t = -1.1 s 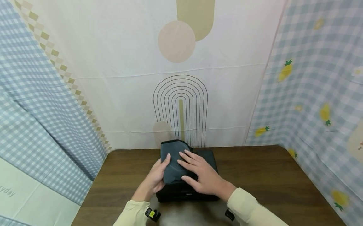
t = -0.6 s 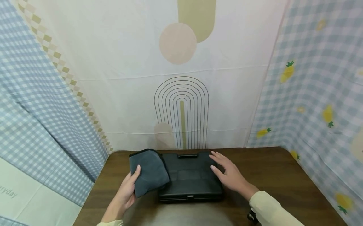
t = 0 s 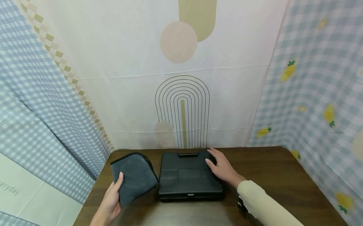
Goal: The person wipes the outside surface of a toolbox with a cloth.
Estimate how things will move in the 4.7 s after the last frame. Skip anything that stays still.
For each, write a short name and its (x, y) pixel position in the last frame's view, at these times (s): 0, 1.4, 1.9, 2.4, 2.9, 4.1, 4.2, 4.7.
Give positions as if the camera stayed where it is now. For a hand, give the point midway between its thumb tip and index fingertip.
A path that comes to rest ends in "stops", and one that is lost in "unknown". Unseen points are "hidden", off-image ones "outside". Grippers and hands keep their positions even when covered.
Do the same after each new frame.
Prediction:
dark gray folded cloth: (134, 177) (160, 172) (166, 181) (169, 176) (172, 169) (169, 161) stops
left hand: (128, 171) (162, 173) (182, 186) (187, 179) (188, 170) (183, 160) (181, 159) (176, 158)

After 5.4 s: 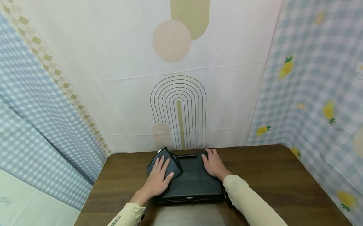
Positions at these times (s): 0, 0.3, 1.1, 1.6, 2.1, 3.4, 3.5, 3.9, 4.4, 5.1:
dark gray folded cloth: (164, 166) (163, 175) (163, 188) (168, 185) (176, 175) (175, 157) (175, 157) (174, 157) (162, 159) (158, 162)
left hand: (173, 166) (172, 175) (179, 193) (186, 189) (193, 177) (188, 154) (188, 154) (186, 153) (171, 153) (164, 153)

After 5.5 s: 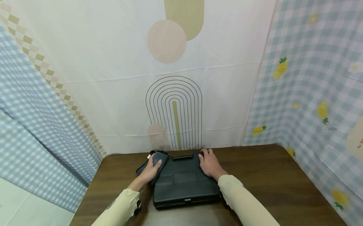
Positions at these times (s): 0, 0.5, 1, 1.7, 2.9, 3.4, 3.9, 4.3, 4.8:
dark gray folded cloth: (154, 165) (152, 176) (151, 194) (152, 193) (176, 188) (177, 184) (175, 170) (172, 164) (169, 166)
left hand: (159, 155) (158, 166) (163, 191) (165, 196) (195, 198) (196, 187) (192, 169) (188, 162) (184, 164)

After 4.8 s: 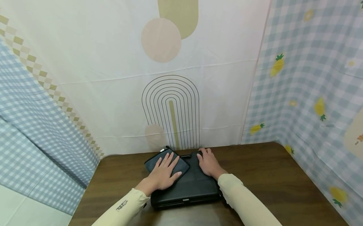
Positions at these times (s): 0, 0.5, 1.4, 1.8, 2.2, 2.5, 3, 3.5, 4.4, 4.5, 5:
dark gray folded cloth: (167, 166) (163, 175) (166, 187) (170, 181) (169, 169) (168, 163) (166, 158) (165, 158) (157, 160) (157, 160) (155, 167)
left hand: (182, 164) (177, 175) (185, 191) (186, 184) (185, 171) (183, 161) (180, 153) (179, 153) (158, 152) (158, 152) (156, 156)

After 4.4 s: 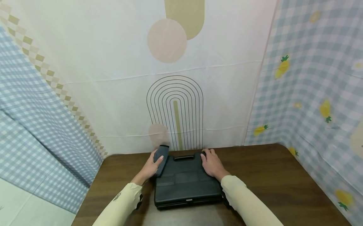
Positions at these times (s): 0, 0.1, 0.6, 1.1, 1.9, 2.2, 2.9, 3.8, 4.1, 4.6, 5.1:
dark gray folded cloth: (160, 160) (160, 160) (158, 166) (154, 185) (152, 198) (155, 192) (169, 189) (177, 188) (175, 188) (146, 184) (142, 188)
left hand: (162, 152) (161, 152) (160, 156) (159, 172) (162, 188) (170, 192) (187, 197) (195, 196) (191, 191) (146, 173) (141, 178)
right hand: (203, 152) (203, 152) (203, 152) (203, 152) (203, 152) (203, 151) (203, 152) (203, 151) (204, 152) (203, 149) (188, 150)

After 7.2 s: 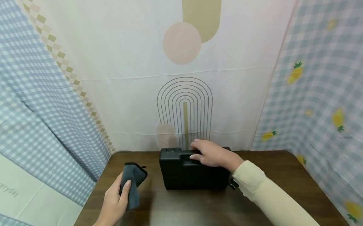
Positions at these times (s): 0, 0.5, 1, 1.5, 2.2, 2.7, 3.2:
black plastic toolbox: (195, 169) (197, 167) (198, 180) (196, 185) (194, 179) stops
right hand: (192, 155) (194, 156) (193, 177) (196, 210) (193, 203) (190, 189) (202, 154)

